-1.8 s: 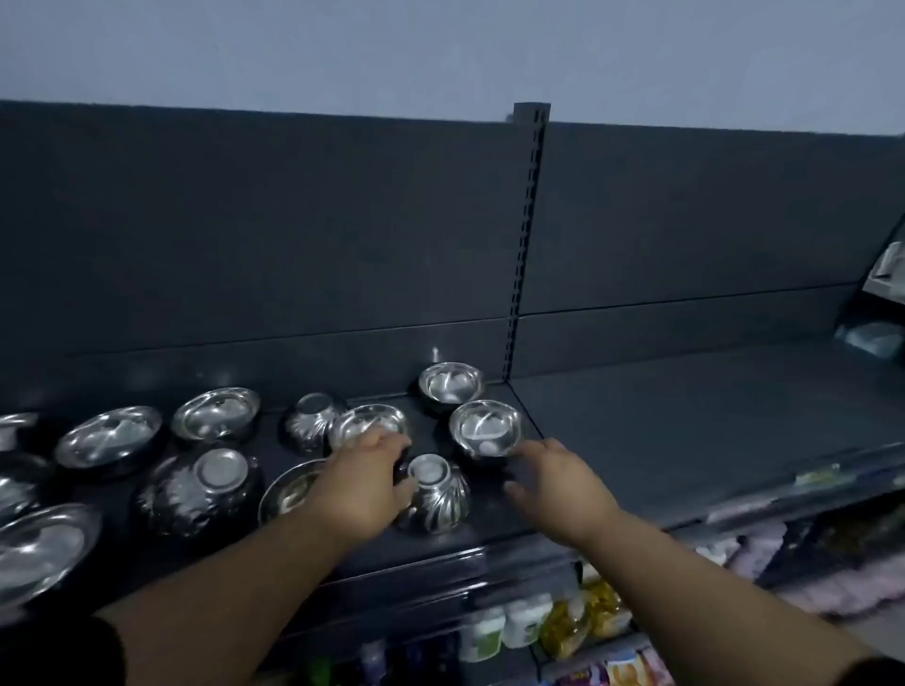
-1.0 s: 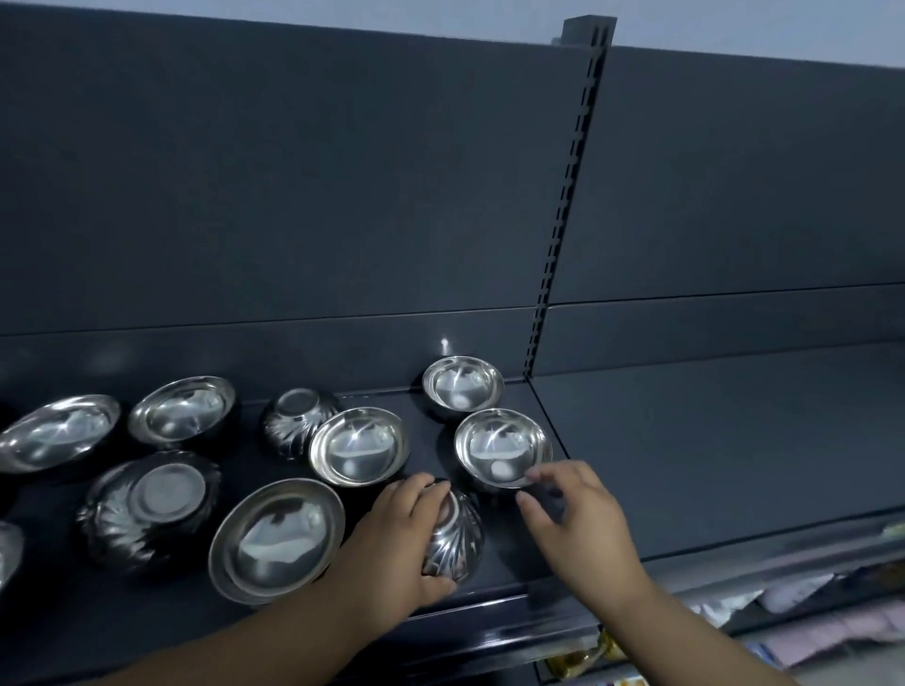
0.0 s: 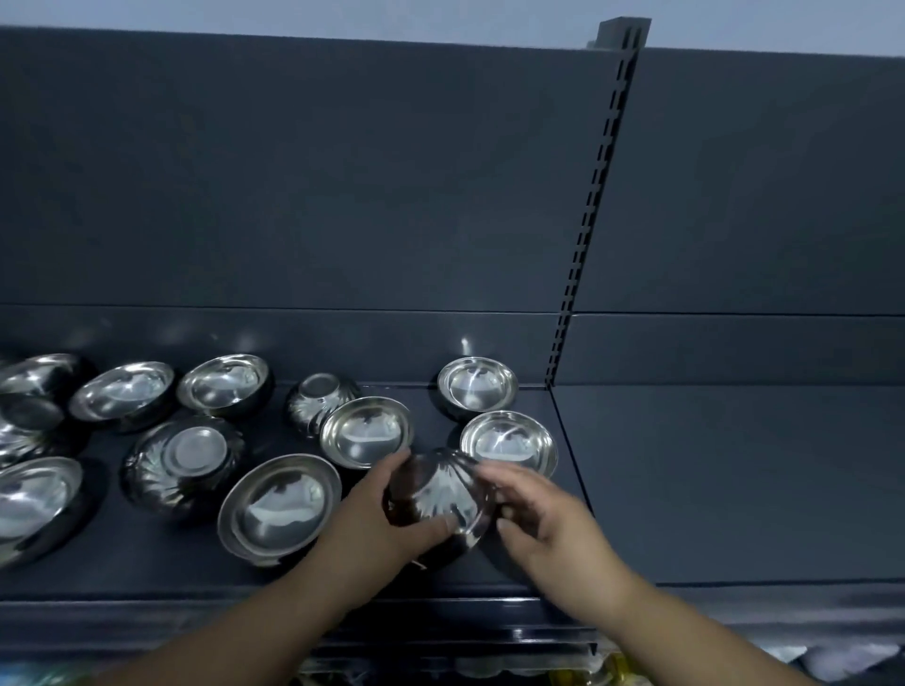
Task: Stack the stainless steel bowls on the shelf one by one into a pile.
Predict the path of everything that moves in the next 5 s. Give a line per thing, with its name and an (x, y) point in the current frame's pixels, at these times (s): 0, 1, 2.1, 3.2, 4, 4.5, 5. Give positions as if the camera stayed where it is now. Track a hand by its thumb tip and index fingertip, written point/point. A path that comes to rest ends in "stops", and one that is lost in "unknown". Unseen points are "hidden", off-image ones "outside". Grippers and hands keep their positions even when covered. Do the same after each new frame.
patterned steel bowl: (440, 505) (481, 430) (485, 469) (485, 469) hidden hidden hidden
steel bowl: (508, 444) (496, 489) (486, 511) (486, 511) (486, 511) (487, 495) (514, 447)
steel bowl: (477, 386) (477, 386) (477, 386) (505, 409) hidden hidden hidden
steel bowl: (366, 431) (366, 431) (387, 428) (370, 360) (489, 440) (488, 426) (518, 384)
left hand: (456, 521)/(414, 439) (443, 427)/(445, 432) (384, 420)/(370, 380) (335, 385)/(329, 368) (438, 434)/(439, 422) (435, 427)/(442, 418) (470, 394)/(466, 390)
right hand: (500, 525)/(469, 478) (534, 479)/(520, 455) (511, 405)/(514, 396) (543, 413)/(527, 404) (557, 417)/(530, 440) (536, 432)/(531, 411) (543, 410)/(552, 382)

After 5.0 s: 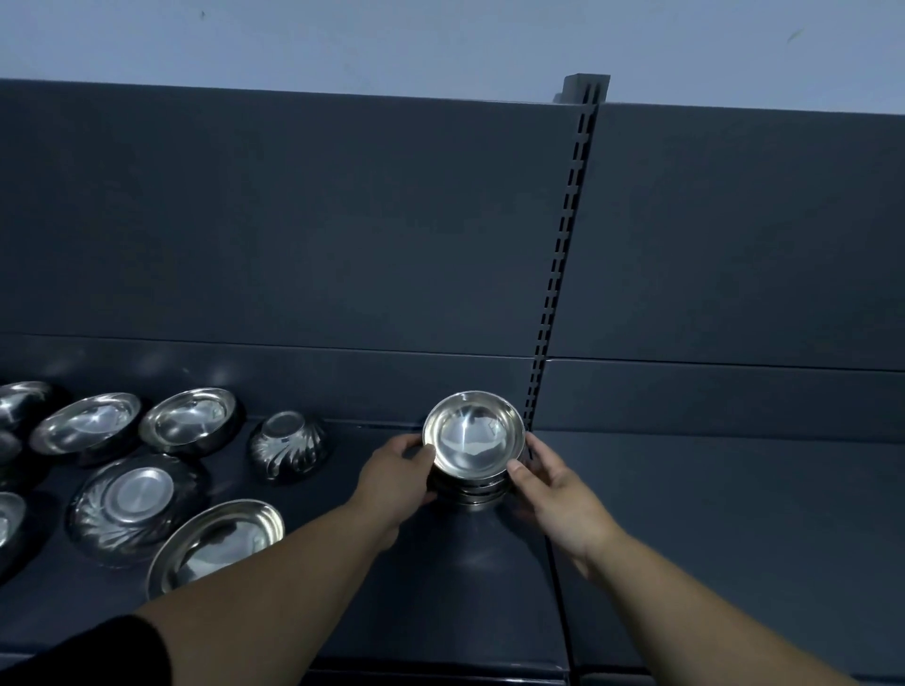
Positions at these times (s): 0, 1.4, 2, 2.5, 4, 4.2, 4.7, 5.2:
wide steel bowl: (215, 547) (140, 575) (105, 596) stops
wide patterned steel bowl: (134, 508) (131, 508) (133, 500) (96, 512) (220, 533) (219, 535) (113, 588) (113, 588)
patterned steel bowl: hidden hidden hidden (17, 491) (126, 477) (105, 471) (189, 486) (206, 515)
left hand: (430, 443)/(429, 437) (129, 510)/(119, 452) (142, 520)/(118, 446) (108, 515)/(119, 488) (155, 511)/(126, 434) (145, 486)/(125, 418) (159, 441)/(213, 466) (168, 492)/(175, 507)
right hand: (504, 464)/(519, 432) (263, 544)/(275, 536) (222, 505)/(235, 470) (144, 467)/(175, 471) (294, 501)/(290, 510) (287, 506)/(302, 497) (287, 445)/(270, 443) (293, 504)/(271, 497)

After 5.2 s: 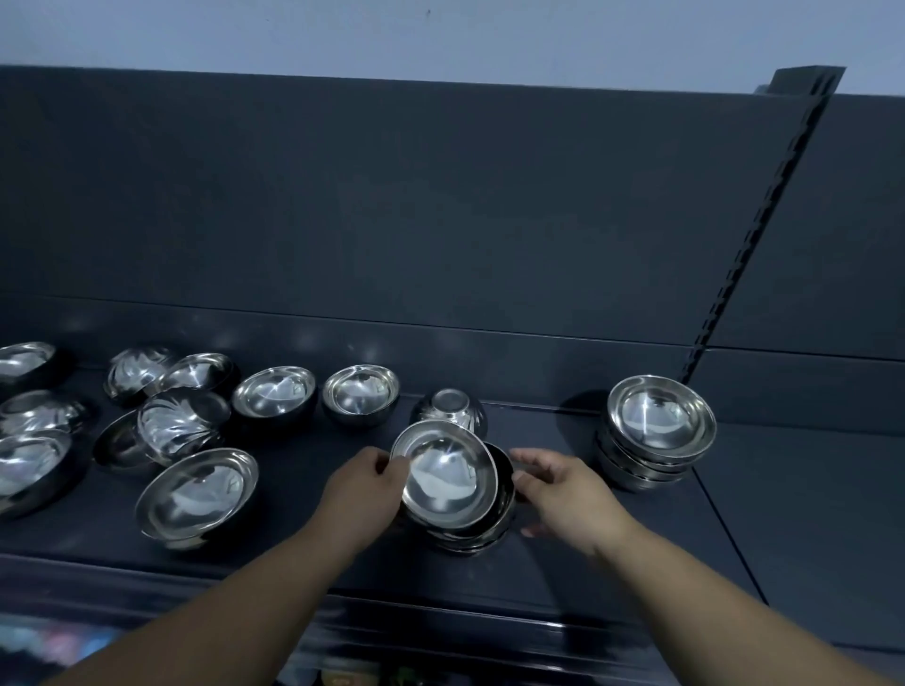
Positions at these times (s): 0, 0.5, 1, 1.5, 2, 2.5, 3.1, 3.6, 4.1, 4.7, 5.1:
wide steel bowl: (465, 546) (465, 546) (465, 546) (465, 546) (465, 546) (465, 546) (461, 505) (525, 485) (531, 482) hidden hidden
patterned steel bowl: (444, 474) (405, 470) (404, 468) (404, 466) (405, 467) hidden hidden hidden hidden hidden hidden
small patterned steel bowl: (450, 410) (450, 410) (439, 412) (470, 422) (483, 389) (413, 458) (467, 440) (523, 422) (531, 420) stops
patterned steel bowl: (182, 424) (182, 424) (182, 424) (182, 424) (182, 424) (182, 424) (182, 424) (182, 424) (182, 424) (200, 418) (208, 427)
left hand: (403, 451)/(404, 466) (357, 441)/(367, 448) (363, 447)/(369, 445) (376, 471)/(371, 430) (372, 460)/(372, 433) (360, 447)/(376, 435) (417, 432)/(429, 423) (472, 414)/(486, 406) (454, 456)/(441, 436) (198, 436)/(197, 398) (154, 410)/(147, 391)
right hand: (512, 470)/(502, 461) (460, 438)/(459, 435) (429, 447)/(444, 385) (463, 459)/(478, 394) (511, 373)/(477, 401) (453, 433)/(458, 455) (487, 431)/(496, 442) (559, 427)/(559, 429) (514, 529)/(534, 520) (293, 482)/(318, 473) (245, 473)/(257, 470)

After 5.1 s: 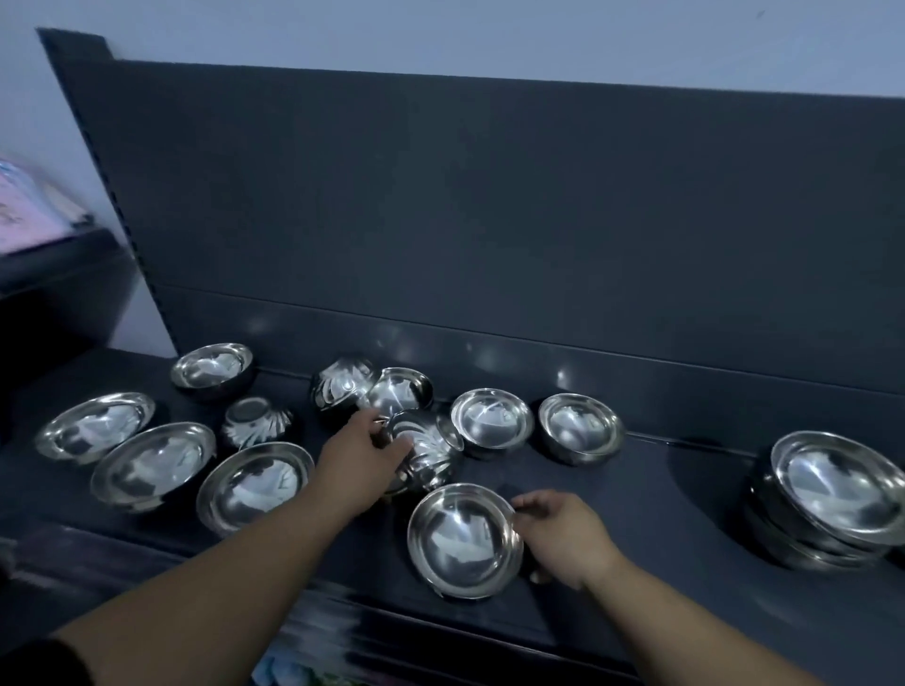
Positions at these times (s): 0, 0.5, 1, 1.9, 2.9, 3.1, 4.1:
wide steel bowl: (464, 540) (554, 522) (563, 523) (560, 545) stops
patterned steel bowl: (421, 450) (438, 446) (531, 445) (550, 497) hidden hidden hidden
steel bowl: (578, 427) (578, 427) (578, 427) (585, 435) (567, 484) (564, 481) (524, 476)
steel bowl: (491, 420) (491, 420) (491, 420) (491, 420) (491, 420) (491, 420) (523, 403)
left hand: (410, 435)/(389, 411) (432, 429)/(423, 407) (521, 470)/(542, 433) (518, 523)/(546, 513) (502, 468)/(518, 467) (525, 458)/(525, 459) (482, 461)/(480, 455)
right hand: (504, 514)/(505, 510) (598, 512)/(591, 507) (600, 501)/(600, 511) (607, 458)/(602, 461) (617, 476)/(601, 489) (607, 471)/(598, 485) (550, 429)/(546, 426)

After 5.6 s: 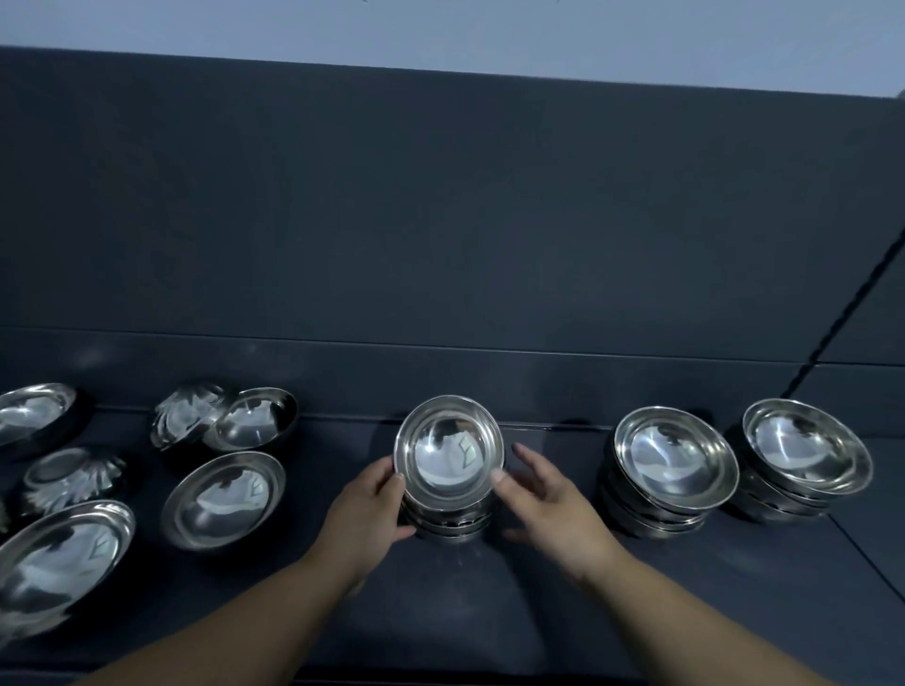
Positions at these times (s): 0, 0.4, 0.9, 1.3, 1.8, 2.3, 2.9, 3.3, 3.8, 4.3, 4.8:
wide steel bowl: (450, 535) (478, 497) (484, 487) hidden hidden hidden hidden hidden hidden hidden hidden
steel bowl: (448, 453) (478, 421) stops
wide steel bowl: (57, 563) (57, 563) (57, 563) (57, 563) (76, 561) (111, 577) (187, 530) (167, 566) stops
steel bowl: (223, 501) (223, 501) (223, 501) (223, 501) (221, 501) (242, 502) (228, 463) (179, 485) (186, 503) stops
patterned steel bowl: (190, 416) (190, 416) (190, 416) (190, 416) (190, 416) (190, 416) (190, 416) (190, 416) (190, 416) (196, 411) (214, 415)
left hand: (400, 470)/(418, 454) (444, 457)/(452, 432) (408, 515)/(398, 474) (279, 518)/(279, 476) (41, 538)/(48, 486) (64, 523)/(103, 504) (135, 483)/(151, 493) (131, 484)/(146, 495) (133, 491)/(147, 482) (165, 430)/(157, 391) (192, 449)/(178, 383)
right hand: (488, 477)/(508, 442) (514, 502)/(515, 438) (481, 543)/(491, 523) (368, 540)/(374, 514) (252, 505)/(296, 478) (273, 522)/(287, 507) (272, 460)/(274, 445) (232, 476)/(226, 459) (241, 491)/(238, 484) (278, 425)/(304, 418) (287, 435)/(293, 432)

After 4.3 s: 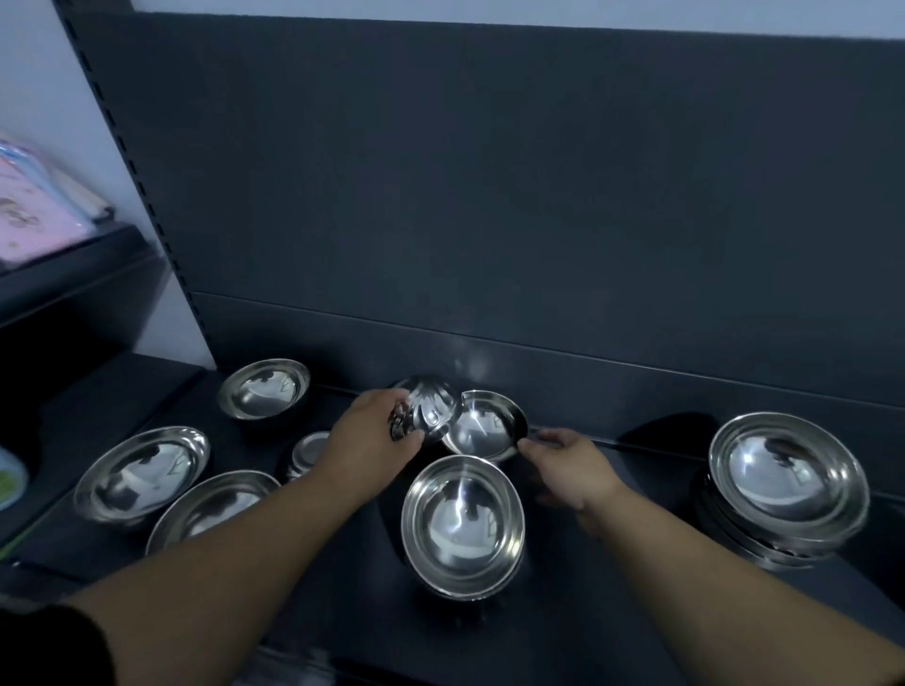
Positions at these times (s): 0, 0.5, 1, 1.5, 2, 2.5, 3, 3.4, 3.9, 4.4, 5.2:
steel bowl: (486, 426) (486, 426) (499, 402) (536, 414) (471, 519) (471, 547) hidden hidden hidden hidden hidden
patterned steel bowl: (426, 407) (431, 410) (441, 384) (428, 397) (383, 404) (439, 475) (462, 509) (521, 495) (630, 480) (643, 469) (644, 476)
left hand: (421, 431)/(405, 386) (430, 449)/(413, 377) (440, 426)/(425, 377) (418, 419)/(410, 405) (365, 428)/(374, 422) (377, 454)/(412, 485) (412, 479)/(428, 501) (474, 478)/(487, 475) (578, 465)/(571, 454) (599, 467)/(593, 457) (350, 517)/(342, 453)
right hand: (516, 437)/(529, 431) (511, 445)/(509, 441) (528, 427)/(522, 426) (576, 439)/(564, 430) (523, 506)/(503, 494) (524, 497)/(520, 500) (529, 495)/(514, 494) (556, 540)/(564, 497) (667, 555)/(656, 496) (645, 577)/(655, 523) (417, 566)/(436, 525)

